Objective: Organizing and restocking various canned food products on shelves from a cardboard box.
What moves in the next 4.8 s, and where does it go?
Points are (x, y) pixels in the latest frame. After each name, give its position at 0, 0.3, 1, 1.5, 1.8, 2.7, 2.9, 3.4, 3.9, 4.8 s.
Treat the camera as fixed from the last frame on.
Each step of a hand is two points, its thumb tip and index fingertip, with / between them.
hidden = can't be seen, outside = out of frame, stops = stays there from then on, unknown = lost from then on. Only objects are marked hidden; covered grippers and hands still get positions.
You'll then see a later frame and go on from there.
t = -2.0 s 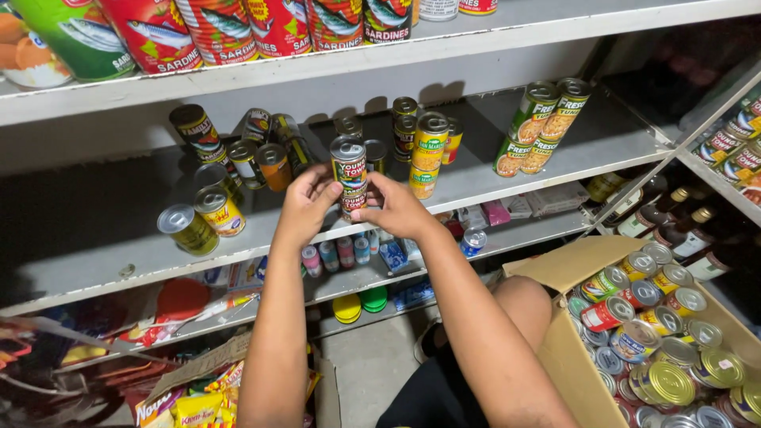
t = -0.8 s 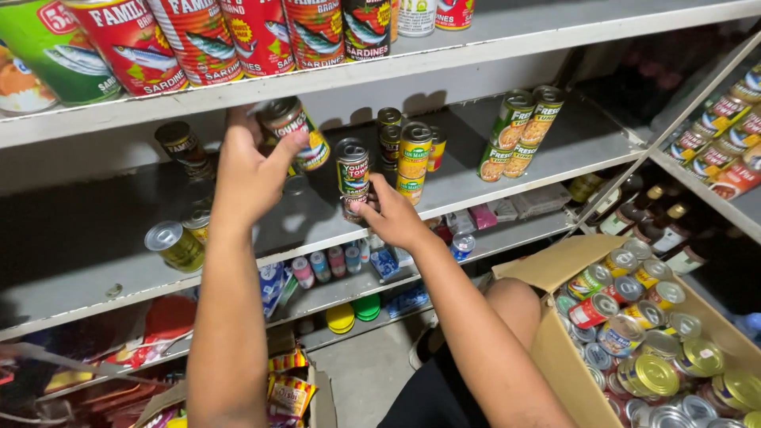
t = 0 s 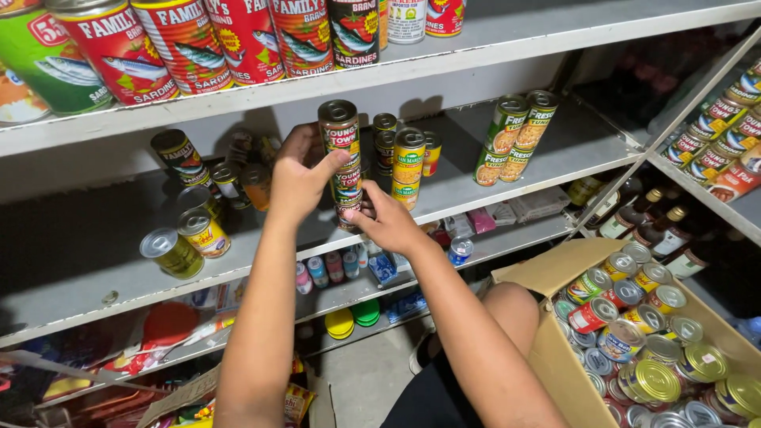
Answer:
red Young's Town sardine can: (350, 215) (350, 214) (529, 328) (603, 356) (600, 351) (581, 356) (581, 355) (577, 356) (576, 359) (583, 372)
green Young's Town sardine can: (346, 183) (348, 186) (531, 274) (645, 313) (624, 302) (601, 311) (599, 311) (595, 311) (597, 315) (607, 332)
green Young's Town sardine can: (340, 133) (340, 134) (526, 207) (683, 259) (640, 252) (614, 263) (612, 265) (610, 266) (612, 271) (630, 282)
left hand: (347, 155)/(332, 129) (352, 165)/(344, 146) (535, 240)/(541, 229) (656, 277)/(662, 281) (628, 270)/(642, 280) (603, 276)/(616, 283) (600, 278)/(613, 283) (591, 274)/(614, 296) (594, 277)/(619, 301) (605, 298)/(619, 302)
right hand: (347, 213)/(352, 188) (344, 215)/(353, 187) (570, 302)/(525, 280) (672, 348)/(645, 313) (652, 334)/(620, 309) (651, 347)/(590, 317) (651, 345)/(591, 316) (653, 347)/(604, 309) (653, 353)/(600, 312) (634, 346)/(581, 332)

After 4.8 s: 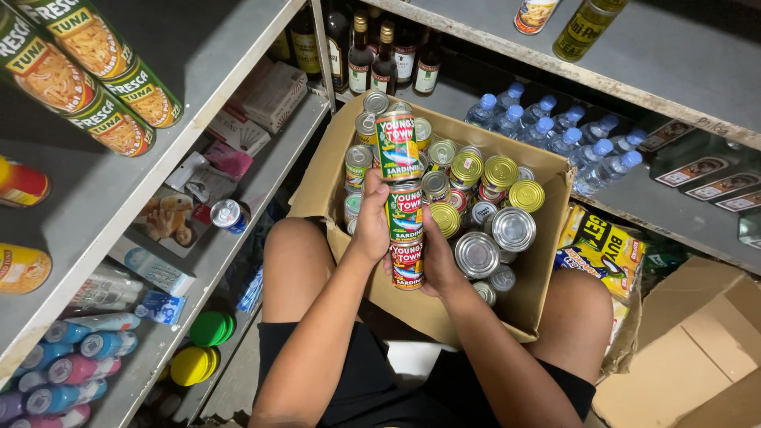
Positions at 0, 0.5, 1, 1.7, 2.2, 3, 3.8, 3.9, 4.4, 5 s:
red Young's Town sardine can: (407, 265) (396, 278) (402, 277) (425, 273) (439, 264) (424, 260) (489, 178) (494, 183) (498, 170) hidden
green Young's Town sardine can: (404, 214) (377, 227) (387, 222) (418, 215) (441, 203) (409, 204) (395, 193) stops
green Young's Town sardine can: (398, 147) (410, 137) (405, 133) (462, 178) hidden hidden hidden hidden hidden (446, 148)
left hand: (383, 187)/(397, 179) (348, 144)/(364, 176) (412, 154)/(395, 120) (464, 207)/(468, 165) (466, 217)/(470, 178) (399, 187)/(405, 165) (385, 183)/(388, 153) (385, 182)/(386, 153) (390, 184)/(387, 156) (390, 186)/(385, 155)
right hand: (430, 209)/(389, 226) (404, 231)/(379, 244) (416, 225)/(385, 245) (451, 223)/(408, 233) (470, 213)/(421, 230) (439, 212)/(412, 216) (474, 188)/(498, 163) (476, 194)/(500, 168) (484, 176)/(492, 149) (451, 165)/(444, 130)

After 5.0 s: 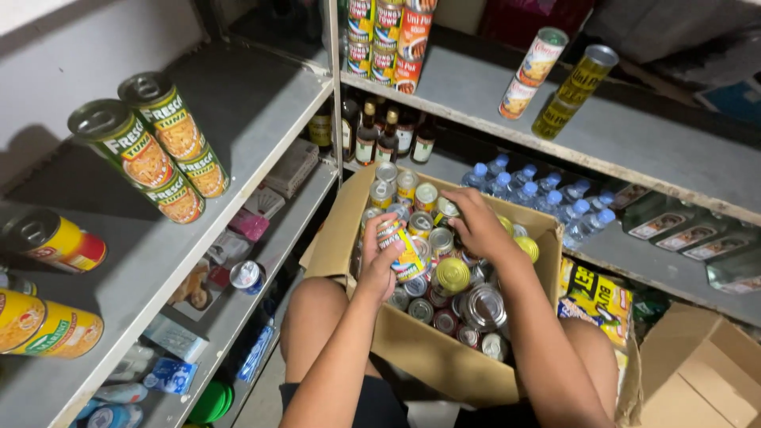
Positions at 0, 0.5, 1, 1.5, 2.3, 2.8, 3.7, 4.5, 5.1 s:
green Young's Town sardine can: (401, 251) (431, 284) (436, 272) (428, 268) (419, 260) (456, 230) (439, 238) (426, 239) (425, 242)
green Young's Town sardine can: (446, 209) (456, 218) (435, 236) (426, 234) (421, 227) (491, 187) (460, 190) (433, 189) (436, 192)
green Young's Town sardine can: hidden hidden (416, 256) (406, 253) (388, 240) (417, 256) (422, 273) (421, 283) (417, 288)
left hand: (399, 245)/(391, 216) (442, 281)/(431, 245) (454, 286)/(432, 245) (444, 273)/(416, 231) (433, 265)/(373, 212) (430, 268)/(407, 234) (438, 275)/(424, 245) (419, 260)/(427, 244) (408, 260)/(418, 245)
right hand: (450, 224)/(442, 194) (480, 208)/(474, 182) (440, 233)/(442, 200) (428, 241)/(426, 221) (425, 252)/(413, 222) (481, 214)/(473, 188) (458, 216)/(450, 192) (439, 217)/(439, 214) (449, 216)/(434, 201)

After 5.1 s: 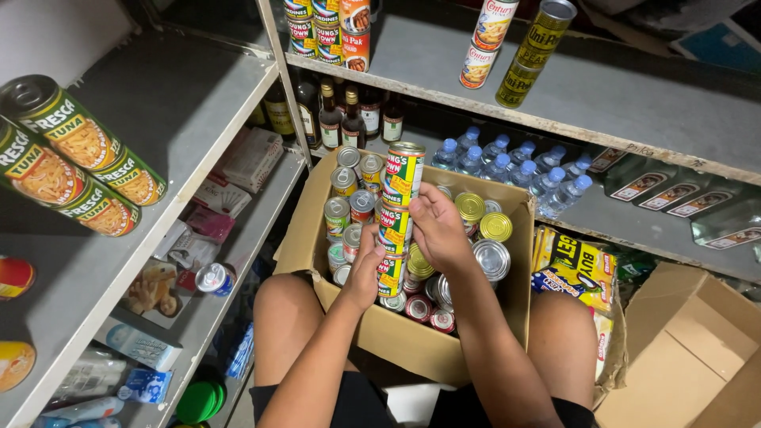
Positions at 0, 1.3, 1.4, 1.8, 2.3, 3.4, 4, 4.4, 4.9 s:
green Young's Town sardine can: (395, 227) (390, 209) (396, 188) (414, 74) outside outside outside outside outside
green Young's Town sardine can: (402, 175) (397, 149) (405, 127) (430, 1) outside outside outside outside outside
green Young's Town sardine can: (390, 275) (388, 245) (395, 230) (406, 113) (387, 32) (371, 36) (367, 28) (367, 24) (365, 17)
left hand: (380, 247)/(390, 230) (392, 224)/(382, 201) (398, 210)/(383, 184) (417, 124)/(395, 92) (393, 42)/(376, 6) (362, 67)/(331, 50) (361, 68)/(335, 54) (359, 69)/(332, 50) (360, 68)/(329, 43)
right hand: (416, 199)/(400, 184) (418, 183)/(394, 166) (425, 160)/(398, 149) (444, 63)/(424, 46) outside (371, 35)/(377, 10) (367, 31)/(366, 6) (365, 34)/(364, 10) (362, 33)/(361, 3)

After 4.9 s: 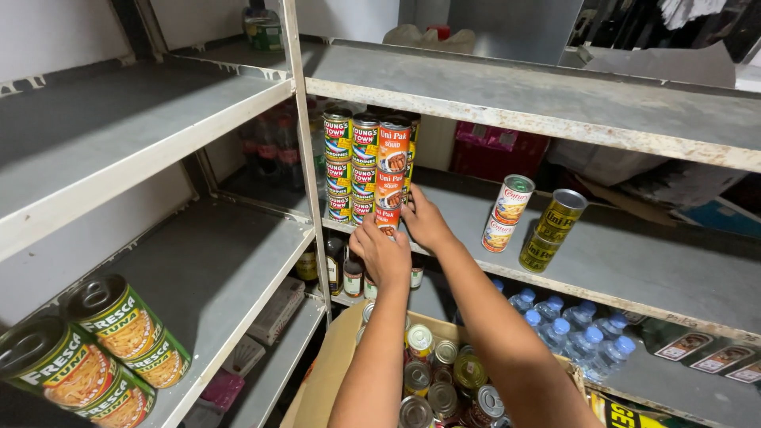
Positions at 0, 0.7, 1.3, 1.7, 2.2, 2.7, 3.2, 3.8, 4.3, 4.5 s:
green Young's Town sardine can: (409, 170) (406, 189) hidden hidden hidden hidden hidden hidden hidden hidden
green Young's Town sardine can: (413, 133) (410, 162) hidden hidden hidden hidden hidden hidden hidden hidden
green Young's Town sardine can: (405, 197) (403, 216) hidden hidden hidden hidden hidden hidden hidden hidden
left hand: (397, 234)/(371, 214) (412, 302)/(393, 282) outside unknown
right hand: (399, 205)/(398, 181) (432, 289)/(425, 273) outside unknown

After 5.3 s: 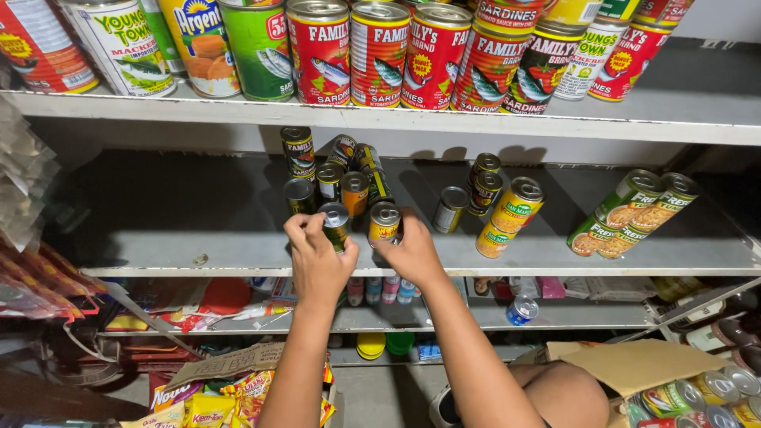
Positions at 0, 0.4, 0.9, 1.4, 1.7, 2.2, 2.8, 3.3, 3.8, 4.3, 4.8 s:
olive-green can with silver lid: (334, 225) (329, 222) (317, 221) (315, 227) (315, 227) (315, 227) (315, 227) (315, 227) (318, 226) (346, 245) (482, 306)
yellow-label can: (384, 224) (385, 225) (380, 230) (380, 229) (382, 226) (384, 226) (405, 219) (409, 217) stops
orange-label can: (354, 194) (354, 194) (354, 194) (354, 194) (354, 194) (356, 186) (363, 195) (380, 209) (384, 219) stops
olive-green can with silver lid: (449, 209) (449, 209) (449, 209) (449, 209) (449, 209) (449, 209) (449, 209) (449, 209) (454, 211) (451, 219) (518, 257)
left hand: (346, 239)/(319, 215) (340, 238)/(318, 214) (332, 236)/(310, 213) (363, 245)/(359, 225) (393, 235)/(364, 201) (360, 201)/(357, 179) (371, 213)/(364, 193) (387, 219)/(382, 209) (332, 242)/(283, 221) (365, 252)/(331, 232) (489, 322)/(485, 284)
right hand: (375, 241)/(389, 218) (372, 240)/(388, 223) (374, 246)/(383, 221) (386, 245)/(392, 216) (390, 237)/(396, 204) (393, 239)/(398, 214) (395, 232)/(412, 207) (397, 232)/(419, 208) (442, 238)/(471, 196) (440, 235)/(460, 210) (541, 262)/(543, 219)

